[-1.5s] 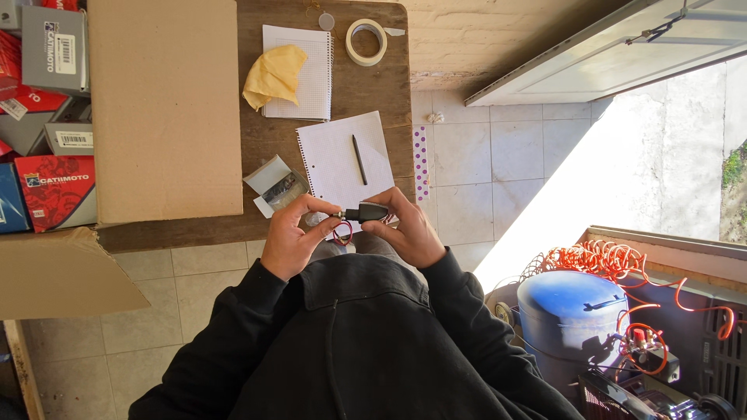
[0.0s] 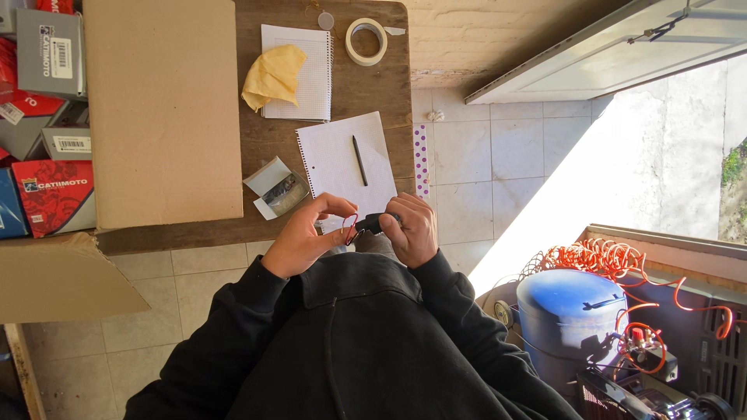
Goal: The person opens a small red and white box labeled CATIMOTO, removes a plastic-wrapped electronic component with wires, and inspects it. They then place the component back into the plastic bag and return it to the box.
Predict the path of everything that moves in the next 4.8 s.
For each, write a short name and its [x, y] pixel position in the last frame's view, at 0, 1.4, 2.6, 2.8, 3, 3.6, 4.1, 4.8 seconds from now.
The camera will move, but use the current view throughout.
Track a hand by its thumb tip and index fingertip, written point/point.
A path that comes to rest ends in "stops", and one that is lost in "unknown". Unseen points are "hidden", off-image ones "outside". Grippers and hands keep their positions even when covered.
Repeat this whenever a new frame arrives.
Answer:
black LED turn signal with wires: [375, 223] [376, 218] [375, 218] [377, 218] [372, 213] [371, 219] [377, 223] [408, 199]
left hand: [355, 229]/[349, 216] [360, 224]/[359, 219] [360, 224]/[361, 228] [361, 225]/[362, 235] [361, 227]/[361, 237] [352, 226]/[353, 240] [357, 225]/[349, 217] [323, 221]/[315, 221]
right hand: [381, 215]/[393, 228] [382, 207]/[394, 222] [382, 209]/[397, 227] [384, 206]/[398, 229] [378, 203]/[388, 218] [360, 241]/[364, 209] [364, 238]/[373, 210] [400, 217]/[404, 191]

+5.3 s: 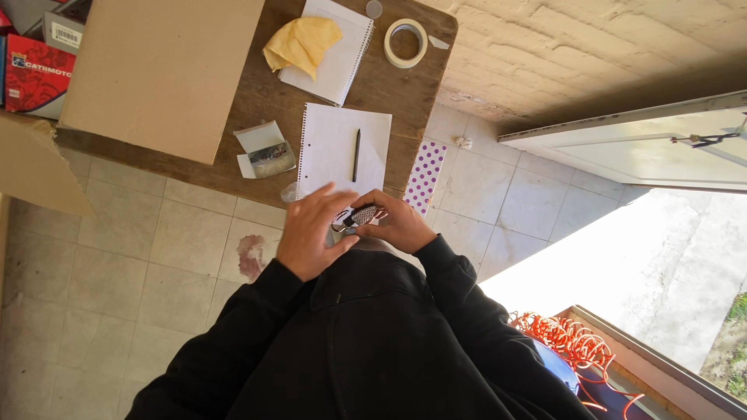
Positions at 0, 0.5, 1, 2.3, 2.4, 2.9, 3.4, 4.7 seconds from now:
black LED turn signal with wires: [365, 215] [364, 200] [361, 189] [328, 196] [331, 194] [339, 200] [360, 215] [332, 199]
small clear plastic bag: [289, 192] hidden hidden hidden hidden [289, 196] [332, 202] [309, 186]
left hand: [352, 229]/[342, 190] [313, 211]/[307, 211] [288, 214]/[288, 209] [309, 209]/[313, 198] [306, 207]/[312, 193] [295, 203]/[291, 192] [311, 206]/[312, 205] [302, 197]/[291, 191]
right hand: [356, 230]/[357, 203] [353, 215]/[360, 190] [350, 193]/[360, 185] [316, 199]/[325, 193] [318, 197]/[325, 194] [318, 203]/[328, 194] [346, 202]/[348, 201] [320, 201]/[330, 195]

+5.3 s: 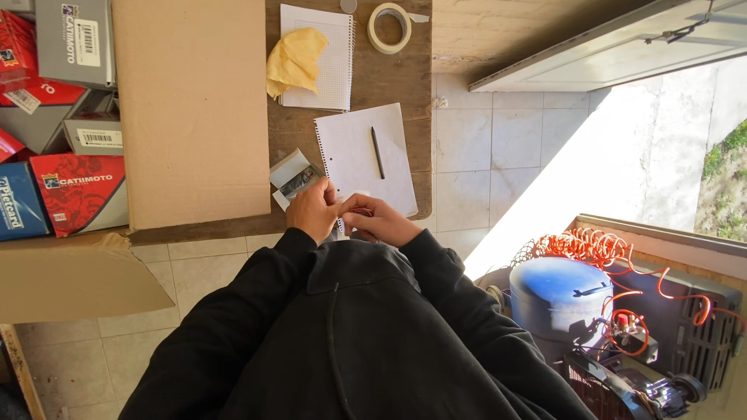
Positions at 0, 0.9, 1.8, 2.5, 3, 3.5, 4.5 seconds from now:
black LED turn signal with wires: hidden hidden [371, 216] [358, 227] [363, 218] [377, 226] [377, 216]
small clear plastic bag: [347, 199] [350, 192] [351, 195] [347, 219] [357, 198] [359, 216] [364, 211]
left hand: [344, 205]/[330, 205] [355, 209]/[349, 207] [360, 217]/[351, 214] [347, 202]/[338, 211] [362, 198]/[341, 210] [352, 210]/[337, 216] [365, 217]/[351, 224]
right hand: [347, 211]/[345, 212] [360, 204]/[361, 184] [369, 197]/[355, 197] [349, 228]/[356, 223] [350, 219]/[357, 214] [372, 208]/[367, 205] [365, 222]/[373, 209]

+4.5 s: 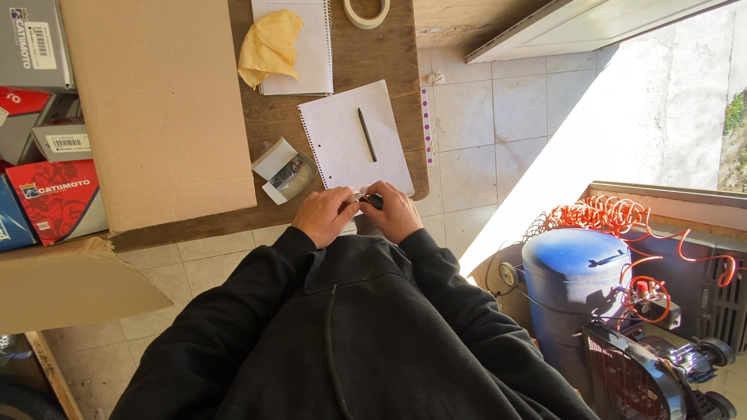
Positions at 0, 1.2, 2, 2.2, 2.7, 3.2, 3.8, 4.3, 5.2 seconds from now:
black LED turn signal with wires: [372, 201] [353, 196] [353, 194] [352, 196] [356, 196] [352, 199] [357, 189] [357, 189] [381, 193]
small clear plastic bag: [358, 196] [350, 200] [351, 197] [351, 195] [356, 192] [349, 194] [354, 189] [356, 194] [388, 185]
left hand: [359, 202]/[346, 211] [346, 187]/[339, 200] [347, 190]/[340, 196] [347, 189]/[340, 193] [345, 198]/[337, 196] [346, 192]/[342, 199] [357, 205]/[347, 202] [346, 193]/[339, 198] [387, 210]/[373, 197]
right hand: [361, 207]/[368, 194] [361, 191]/[363, 201] [353, 202]/[369, 193] [349, 203]/[362, 190] [367, 196]/[370, 191] [347, 213]/[359, 195] [359, 200]/[362, 188] [366, 188]/[377, 190] [409, 165]/[392, 164]

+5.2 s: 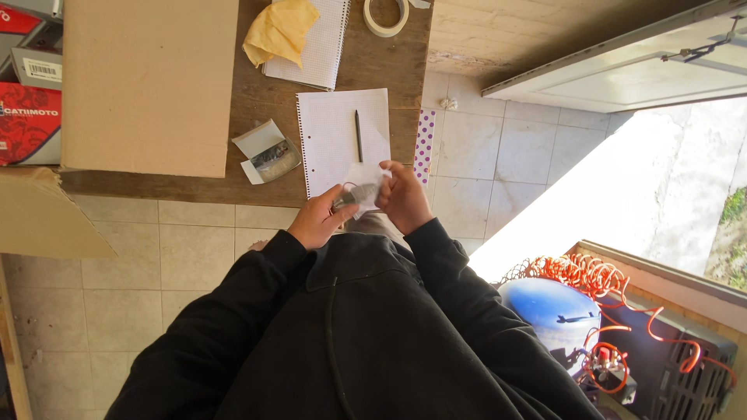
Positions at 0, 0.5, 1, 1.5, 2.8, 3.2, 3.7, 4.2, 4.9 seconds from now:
black LED turn signal with wires: [356, 195] [377, 205] [376, 205] [334, 203] [328, 167] stops
small clear plastic bag: [362, 188] [379, 203] [375, 205] [334, 206] [330, 169] stops
black LED turn signal with wires: [271, 154] [271, 154] [271, 154] [271, 154] [316, 180] [357, 183] [339, 186] [345, 178] [356, 162]
small clear plastic bag: [274, 159] [274, 159] [274, 159] [274, 159] [322, 181] [361, 183] [352, 189] [347, 176] [358, 168]
left hand: [358, 213]/[349, 198] [373, 214]/[372, 227] [360, 204]/[361, 218] [323, 207]/[320, 193] [318, 190]/[306, 175] [348, 182]/[354, 172] [334, 179]/[345, 184] [335, 172]/[330, 163] [353, 181]/[344, 170]
right hand: [392, 175]/[376, 170] [368, 197]/[366, 184] [376, 170]/[382, 190] [333, 206]/[343, 204] [349, 198]/[349, 189] [357, 189]/[356, 178] [362, 179]/[364, 183] [344, 179]/[360, 178] [363, 156]/[359, 137]

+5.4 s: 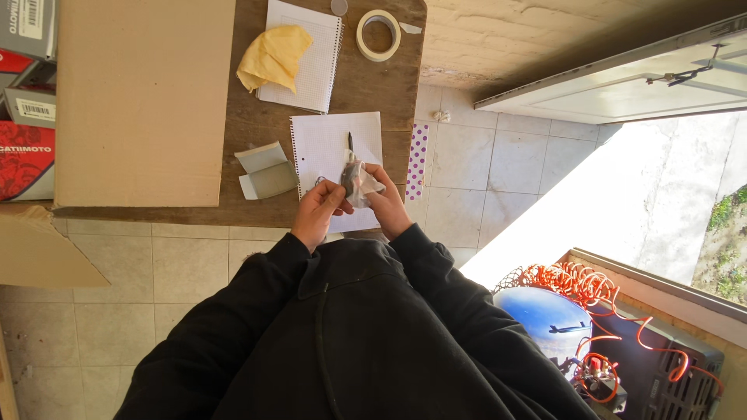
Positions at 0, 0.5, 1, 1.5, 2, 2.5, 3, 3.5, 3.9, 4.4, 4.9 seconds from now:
black LED turn signal with wires: [349, 180] [329, 192] [351, 188] [343, 196] [335, 202] [317, 215] [360, 202] [373, 205] [369, 207] [352, 212] [354, 211]
small clear plastic bag: [358, 184] [340, 195] [340, 195] [338, 205] [328, 205] [315, 207] [304, 194] [327, 193] [332, 177] stops
left hand: [343, 189]/[345, 196] [313, 180]/[319, 201] [333, 188]/[317, 176] [334, 213]/[333, 202] [305, 197]/[315, 196] [302, 194]/[299, 199] [296, 189]/[289, 190] [325, 205]/[308, 196] [353, 218]/[344, 204] [337, 212]/[330, 207] [291, 190]/[287, 184]
right hand: [356, 187]/[358, 173] [336, 205]/[356, 166] [340, 197]/[371, 191] [347, 203]/[355, 197] [346, 198]/[349, 195] [322, 218]/[327, 215] [351, 211]/[351, 201] [370, 208]/[364, 197] [355, 219]/[363, 198] [343, 221]/[356, 205] [349, 215]/[345, 204]

